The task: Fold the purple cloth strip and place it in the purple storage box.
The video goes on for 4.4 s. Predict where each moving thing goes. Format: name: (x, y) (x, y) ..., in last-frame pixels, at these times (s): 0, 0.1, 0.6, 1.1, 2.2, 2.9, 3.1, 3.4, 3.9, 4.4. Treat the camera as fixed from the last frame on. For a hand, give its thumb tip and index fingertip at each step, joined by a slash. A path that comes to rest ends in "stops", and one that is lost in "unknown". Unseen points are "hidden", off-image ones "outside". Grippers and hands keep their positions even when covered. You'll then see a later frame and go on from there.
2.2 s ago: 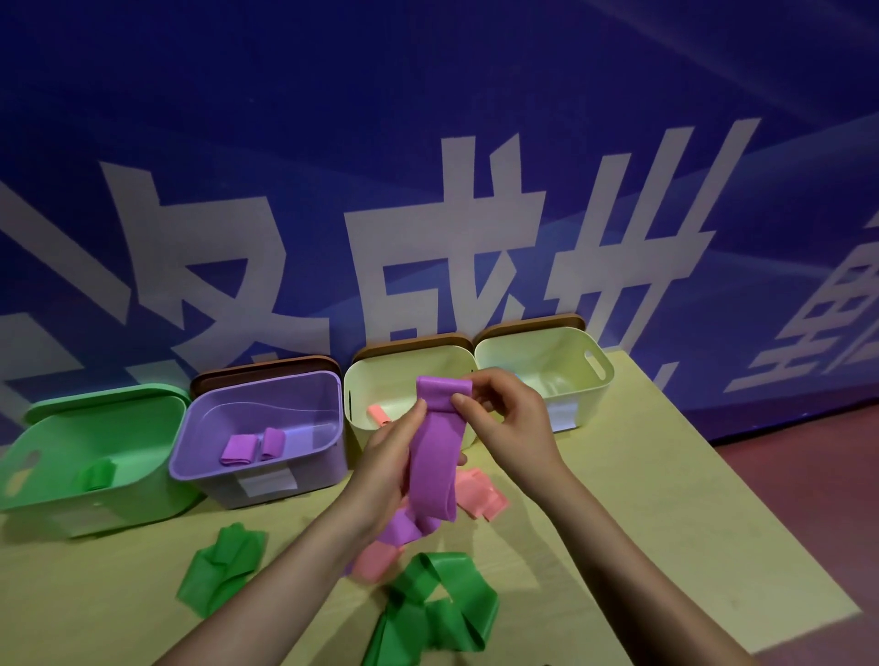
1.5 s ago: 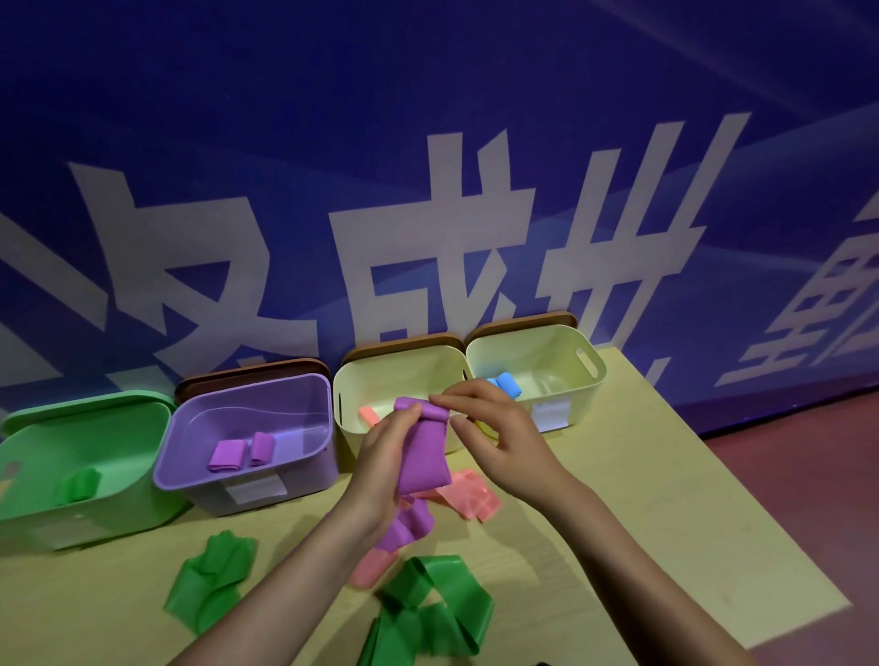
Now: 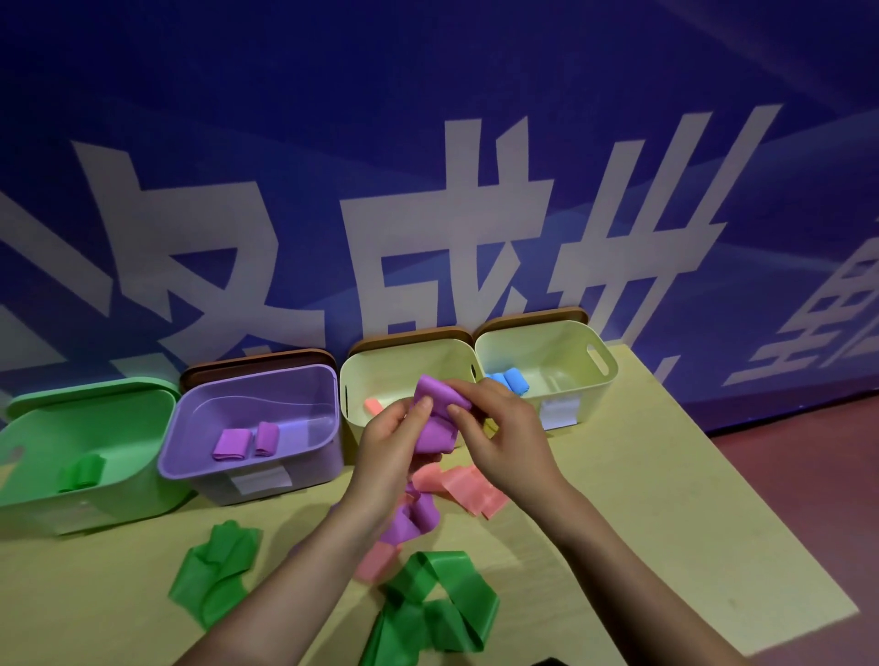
purple cloth strip: (438, 413) (436, 415) (435, 429) (423, 445) (269, 414) (238, 402) (260, 399) (292, 431) (287, 429) (284, 434)
left hand: (434, 397)/(444, 405) (430, 398)/(441, 414) (436, 424)/(443, 426) (405, 458)/(421, 454) (257, 416)/(274, 407) (233, 399)/(232, 404) (222, 389)/(231, 383) (177, 403)/(183, 389) (257, 421)/(252, 428) (253, 433)/(252, 437)
right hand: (453, 404)/(437, 377) (454, 405)/(437, 373) (455, 419)/(444, 391) (431, 453)/(426, 437) (271, 422)/(279, 416) (239, 406)/(235, 408) (267, 405)/(263, 410) (287, 432)/(304, 439) stops

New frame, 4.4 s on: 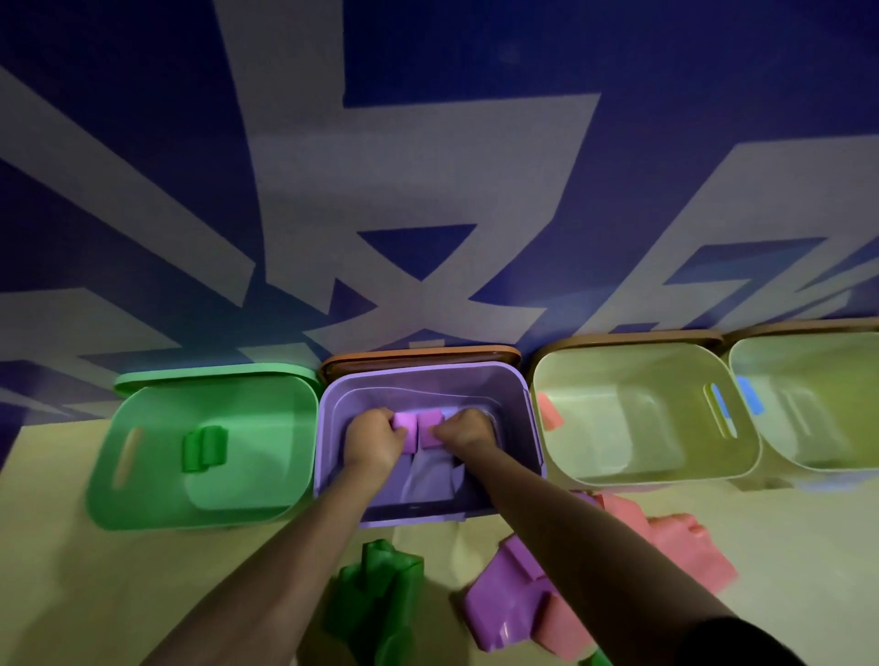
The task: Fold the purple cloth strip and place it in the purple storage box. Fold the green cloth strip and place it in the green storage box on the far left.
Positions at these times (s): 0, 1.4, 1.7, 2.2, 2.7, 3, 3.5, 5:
green cloth strip: (596, 661) (596, 661) (596, 661) (596, 661) outside outside outside (724, 606)
left hand: (399, 425)/(394, 427) (360, 393)/(382, 398) (373, 462)/(408, 472) (470, 632)/(488, 648) outside outside/(573, 654) outside (754, 579)/(771, 560)
right hand: (434, 425)/(446, 433) (455, 415)/(461, 440) (513, 457)/(513, 478) outside outside/(624, 647) outside/(641, 649) outside outside

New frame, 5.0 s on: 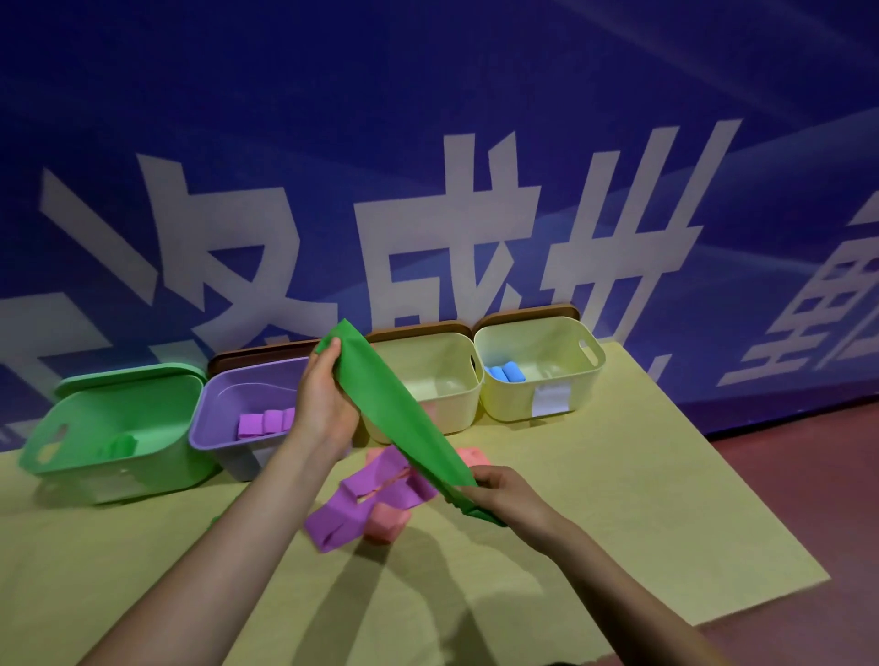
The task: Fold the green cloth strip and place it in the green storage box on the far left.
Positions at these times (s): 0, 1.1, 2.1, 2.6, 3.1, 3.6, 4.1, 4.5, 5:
green cloth strip: (401, 416) (378, 395) (340, 407) (378, 407) (382, 414) (395, 461) (427, 413) (433, 473) (446, 462)
left hand: (341, 339)/(346, 331) (341, 316)/(353, 315) (271, 321)/(287, 317) (289, 334)/(302, 327) (339, 349)/(357, 349) (390, 359)/(405, 371) (414, 383)/(426, 391) (447, 444)/(450, 452) (416, 499)/(411, 527)
right hand: (444, 489)/(448, 496) (414, 468)/(404, 487) (406, 476)/(397, 480) (472, 467)/(451, 473) (501, 450)/(496, 479) (431, 395)/(429, 394) (438, 381)/(443, 386) (473, 373)/(472, 377) (491, 384)/(485, 387)

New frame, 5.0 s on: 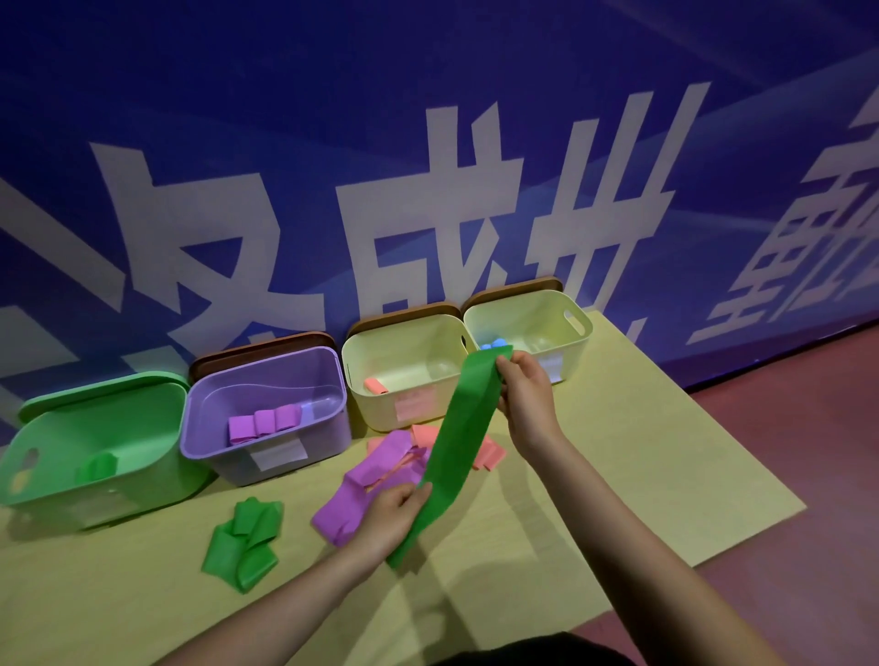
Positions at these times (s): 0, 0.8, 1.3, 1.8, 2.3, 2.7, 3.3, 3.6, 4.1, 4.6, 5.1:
green cloth strip: (457, 442) (447, 445) (438, 403) (393, 443) (401, 457) (361, 450) (412, 463) (442, 449) (421, 435) (432, 432) (480, 461)
left hand: (432, 481)/(431, 509) (448, 362)/(468, 357) (421, 353)/(445, 344) (386, 373)/(404, 371) (389, 392)/(387, 420) (355, 405)/(371, 408) (391, 405)/(413, 401) (424, 406)/(440, 399) (416, 378)/(415, 400) (417, 391)/(433, 393) (460, 410)/(487, 418)
right hand: (499, 360)/(494, 364) (467, 349)/(462, 347) (465, 355)/(440, 346) (418, 366)/(397, 365) (401, 403)/(405, 411) (372, 400)/(362, 395) (419, 404)/(397, 392) (448, 401)/(438, 400) (427, 388)/(431, 392) (438, 387)/(434, 383) (484, 424)/(475, 408)

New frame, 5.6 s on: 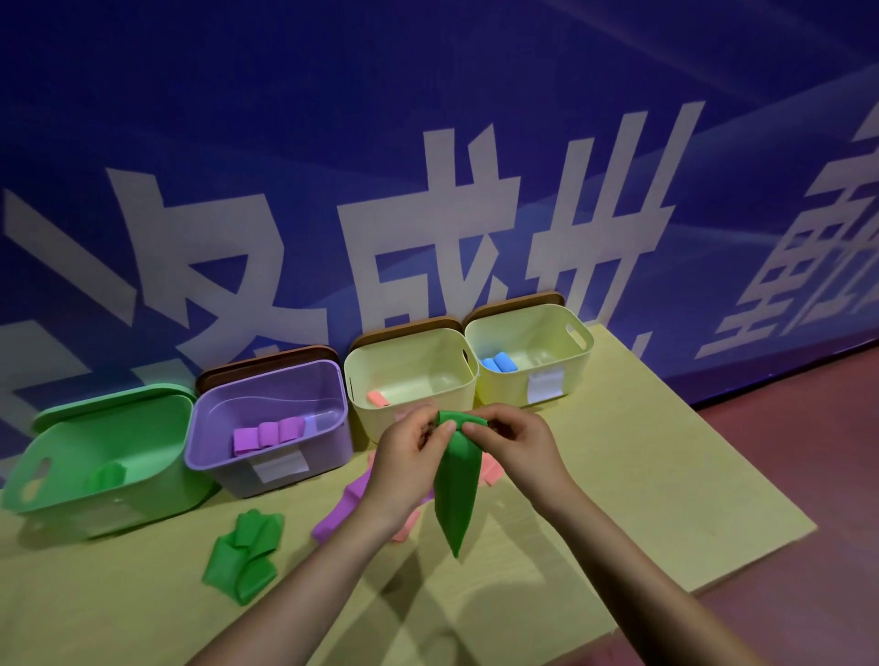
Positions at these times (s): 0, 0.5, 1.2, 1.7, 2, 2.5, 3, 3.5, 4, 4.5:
green cloth strip: (457, 474) (421, 435) (448, 432) (460, 450) (444, 439) (427, 426) (444, 478) (425, 489) (297, 509) (169, 513)
left hand: (456, 414)/(456, 425) (417, 394)/(438, 403) (439, 395)/(453, 395) (449, 406)/(468, 405) (444, 401)/(459, 404) (425, 379)/(442, 389) (429, 406)/(449, 403) (415, 429)/(429, 425) (263, 459)/(298, 457) (162, 485)/(177, 481)
right hand: (465, 426)/(458, 420) (436, 395)/(426, 381) (457, 396)/(444, 380) (467, 402)/(456, 385) (454, 404)/(449, 406) (437, 390)/(425, 379) (455, 415)/(432, 393) (424, 430)/(410, 437) (293, 462)/(277, 452) (180, 481)/(161, 473)

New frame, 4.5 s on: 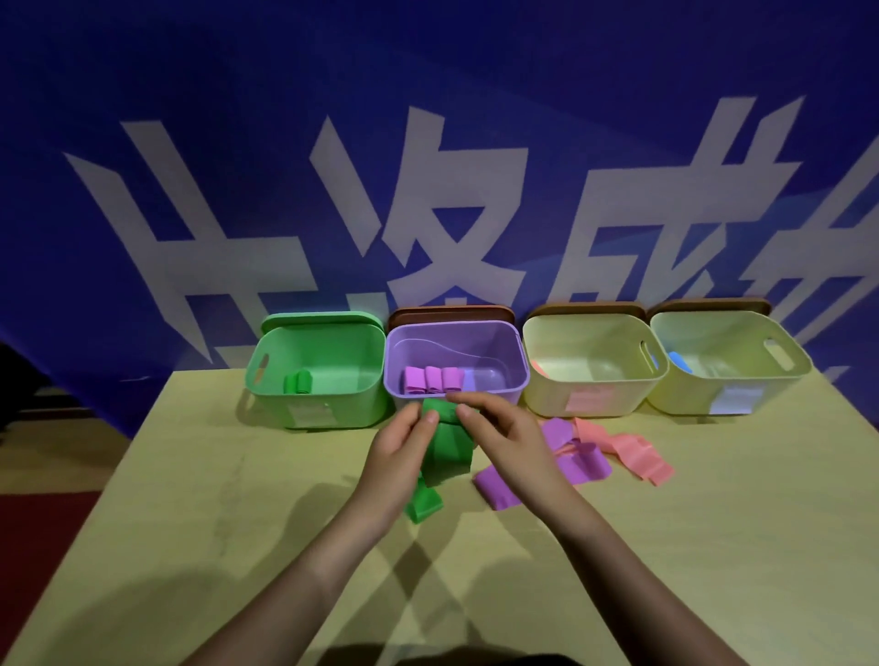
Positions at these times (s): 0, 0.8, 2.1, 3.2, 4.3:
green cloth strip: (446, 437) (359, 409) (378, 426) (389, 420) (381, 427)
left hand: (439, 411)/(451, 410) (353, 354)/(396, 368) (374, 381)/(382, 412) (375, 393)/(402, 388) (382, 393)/(403, 407)
right hand: (456, 411)/(445, 400) (377, 363)/(372, 355) (381, 392)/(377, 386) (394, 391)/(387, 388) (394, 401)/(389, 382)

